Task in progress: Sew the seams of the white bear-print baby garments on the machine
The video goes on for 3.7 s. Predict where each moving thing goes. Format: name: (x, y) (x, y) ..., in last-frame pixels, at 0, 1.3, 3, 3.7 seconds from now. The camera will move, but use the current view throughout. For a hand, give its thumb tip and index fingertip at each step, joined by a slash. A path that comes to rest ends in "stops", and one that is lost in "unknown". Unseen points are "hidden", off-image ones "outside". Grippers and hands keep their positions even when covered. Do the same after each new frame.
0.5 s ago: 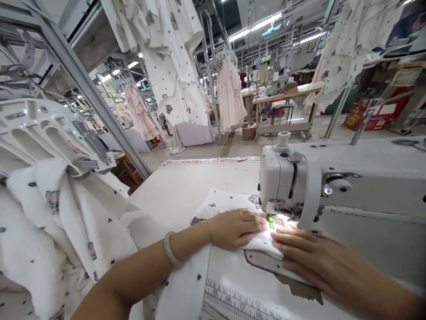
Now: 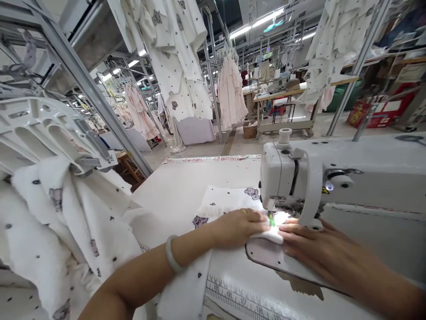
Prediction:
white bear-print baby garment: (216, 218) (212, 217) (237, 282) (236, 278)
left hand: (259, 232)/(270, 235) (257, 224)/(270, 226) (267, 249)/(261, 232) (262, 233)/(260, 221)
right hand: (288, 248)/(280, 245) (288, 246)/(277, 234) (299, 247)/(284, 234) (286, 273)/(277, 268)

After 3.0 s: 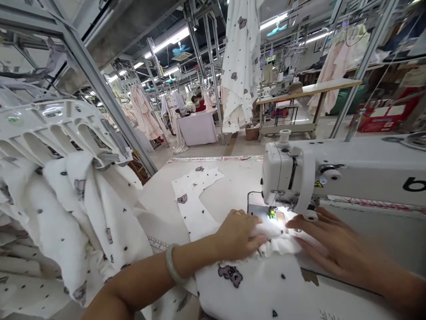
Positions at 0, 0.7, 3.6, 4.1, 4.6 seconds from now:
white bear-print baby garment: (240, 271) (238, 266) (242, 249) (215, 223) (233, 248)
left hand: (268, 242)/(262, 227) (263, 227)/(262, 216) (255, 219)/(267, 217) (176, 198)/(173, 199) (240, 298)/(241, 295)
right hand: (298, 239)/(284, 227) (285, 261)/(277, 257) (287, 237)/(283, 231) (279, 254)/(266, 238) (272, 271)/(253, 240)

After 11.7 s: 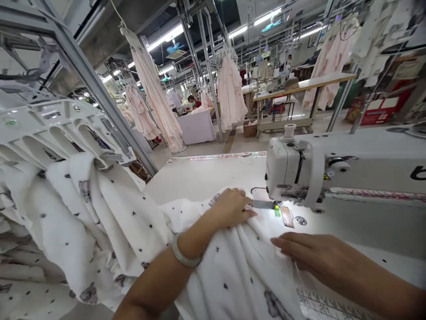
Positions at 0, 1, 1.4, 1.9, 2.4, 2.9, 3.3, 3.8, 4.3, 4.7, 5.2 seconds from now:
white bear-print baby garment: (233, 262) (241, 253) (238, 254) (240, 258) (242, 260) (241, 260) (243, 257) (242, 257) (238, 276) (236, 280) (232, 263)
left hand: (256, 214)/(251, 209) (272, 219)/(271, 216) (273, 218)/(266, 223) (273, 220)/(269, 218) (270, 221)/(267, 217) (272, 216)/(272, 219) (268, 209)/(268, 214) (265, 212)/(267, 210) (267, 240)/(269, 244) (277, 258)/(282, 261) (270, 237)/(276, 240)
right hand: (293, 244)/(266, 239) (293, 244)/(278, 243) (297, 248)/(276, 247) (298, 242)/(278, 244) (289, 241)/(273, 227) (293, 236)/(276, 229) (295, 231)/(276, 224) (295, 232)/(283, 224) (302, 298)/(303, 294) (312, 287)/(290, 293) (304, 256)/(295, 270)

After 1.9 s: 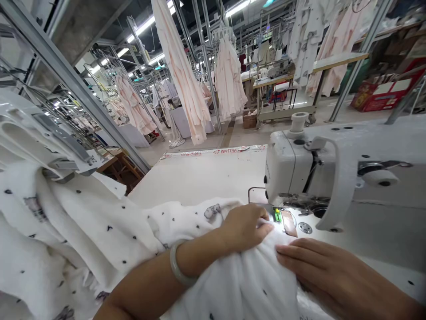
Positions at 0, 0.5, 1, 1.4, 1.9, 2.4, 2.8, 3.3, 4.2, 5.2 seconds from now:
white bear-print baby garment: (233, 274) (236, 275) (235, 275) (237, 271) (236, 272) (230, 301) (227, 307) (224, 281) (232, 287) (225, 248)
left hand: (272, 227)/(268, 223) (269, 227)/(265, 222) (271, 221)/(271, 224) (266, 212)/(267, 218) (263, 216)/(265, 214) (264, 255)/(267, 259) (276, 278)/(282, 279) (269, 247)/(276, 250) (255, 239)/(263, 238) (272, 252)/(278, 242)
right hand: (302, 261)/(278, 260) (291, 257)/(272, 237) (295, 250)/(275, 239) (298, 245)/(276, 234) (299, 246)/(284, 233) outside outside (310, 280)/(298, 292) unknown

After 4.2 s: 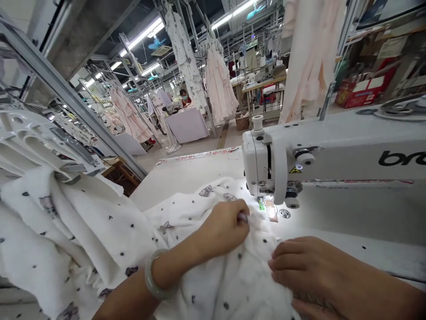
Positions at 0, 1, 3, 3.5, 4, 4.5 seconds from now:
white bear-print baby garment: (220, 267) (215, 236) (230, 264) (223, 271) (225, 263) (222, 261)
left hand: (240, 226)/(246, 223) (256, 236)/(260, 226) (263, 213)/(244, 224) (258, 240)/(270, 233) (257, 233)/(267, 227) (255, 224)/(265, 217)

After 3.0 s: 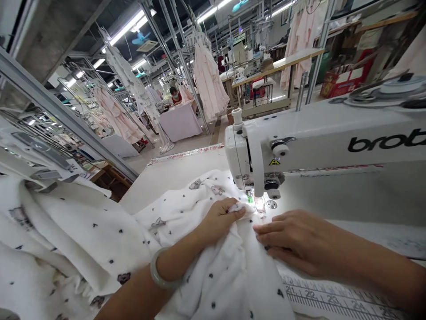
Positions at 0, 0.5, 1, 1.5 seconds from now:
white bear-print baby garment: (220, 258) (214, 265) (216, 258) (214, 256)
left hand: (249, 206)/(233, 218) (247, 232)/(258, 225) (247, 225)/(256, 218) (244, 217)/(254, 210)
right hand: (266, 245)/(274, 256) (267, 225)/(263, 228) (264, 220)/(256, 215) (263, 219)/(255, 214)

